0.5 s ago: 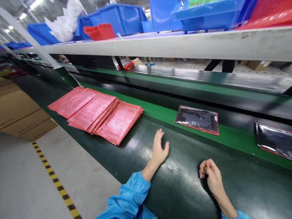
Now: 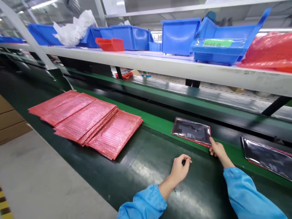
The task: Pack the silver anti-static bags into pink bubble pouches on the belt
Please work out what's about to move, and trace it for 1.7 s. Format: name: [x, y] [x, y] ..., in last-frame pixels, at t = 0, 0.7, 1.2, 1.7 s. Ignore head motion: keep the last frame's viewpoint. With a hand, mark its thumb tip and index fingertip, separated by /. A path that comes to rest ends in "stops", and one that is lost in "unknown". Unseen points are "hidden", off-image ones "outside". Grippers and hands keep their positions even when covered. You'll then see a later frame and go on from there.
silver anti-static bag: [192, 131] [185, 146] [201, 157] hidden
pink bubble pouch: [194, 141] [184, 165] [189, 173] [184, 151]
left hand: [187, 160]/[191, 161] [182, 149]/[181, 150] [190, 157]/[190, 157] [174, 145]/[178, 147]
right hand: [209, 140]/[211, 145] [187, 160]/[187, 168] [205, 167]/[203, 173] unknown

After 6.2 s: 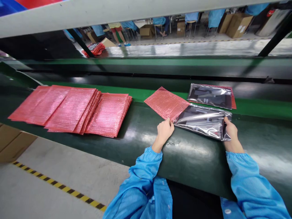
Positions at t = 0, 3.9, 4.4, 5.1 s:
silver anti-static bag: [203, 121] [182, 135] [204, 115] hidden
pink bubble pouch: [167, 104] [178, 163] [194, 130] [212, 117]
left hand: [170, 123]/[171, 124] [164, 142]/[148, 158] [159, 112]/[147, 122] [178, 93]/[164, 106]
right hand: [223, 115]/[221, 121] [118, 155]/[137, 157] [235, 118]/[253, 142] [255, 96]/[268, 114]

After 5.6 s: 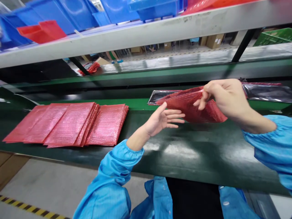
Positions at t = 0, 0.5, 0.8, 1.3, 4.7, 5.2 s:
pink bubble pouch: [192, 105] [158, 118] [106, 118] [104, 127] [102, 124] [102, 124]
pink bubble pouch: [169, 99] [169, 99] [169, 99] [169, 99] [169, 99] [162, 119]
left hand: [165, 99]/[181, 113] [147, 119]/[150, 119] [100, 125]/[101, 124] [101, 141]/[99, 146] [206, 145]/[211, 137] [167, 134]/[170, 131]
right hand: [201, 85]/[205, 100] [164, 149]/[169, 151] [173, 138]/[177, 141] [174, 106]/[176, 110] unknown

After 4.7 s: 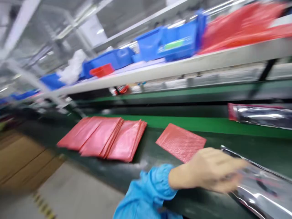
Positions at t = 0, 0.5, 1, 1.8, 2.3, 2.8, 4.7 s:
silver anti-static bag: hidden hidden hidden [231, 169] [230, 164] [230, 161] [192, 180]
pink bubble pouch: [181, 142] [178, 138] [184, 139] [180, 140] [183, 134] [182, 136] [199, 155]
left hand: [233, 176]/[238, 166] [185, 156]/[188, 153] [191, 152]/[194, 154] [188, 165]/[189, 160] [188, 160]/[188, 164] [188, 162]/[189, 164] [190, 172]/[187, 170]

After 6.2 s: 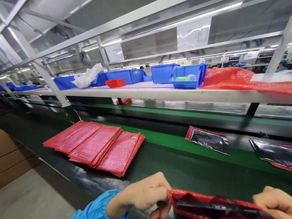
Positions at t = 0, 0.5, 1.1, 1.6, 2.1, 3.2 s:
pink bubble pouch: [214, 205] [201, 174] [189, 166] [130, 143] [123, 150] [122, 148]
silver anti-static bag: [209, 141] [209, 141] [209, 141] [209, 141] [209, 141] [203, 143]
left hand: [171, 203]/outside [177, 156]/[181, 170] [177, 165]/[179, 166] [120, 153]/[123, 150] [117, 164]/[111, 166] [147, 175]/[141, 172]

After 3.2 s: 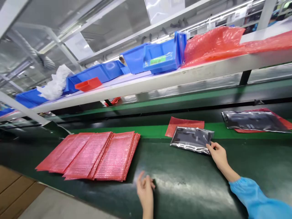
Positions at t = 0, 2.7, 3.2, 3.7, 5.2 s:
silver anti-static bag: [192, 139] hidden [244, 175] [229, 178] [177, 211]
pink bubble pouch: [182, 125] [191, 142] [191, 148] [189, 149] [192, 162]
left hand: [147, 175]/[142, 172] [193, 168]/[192, 175] [206, 180]/[208, 188] [208, 177]/[207, 175] [188, 184]/[188, 182]

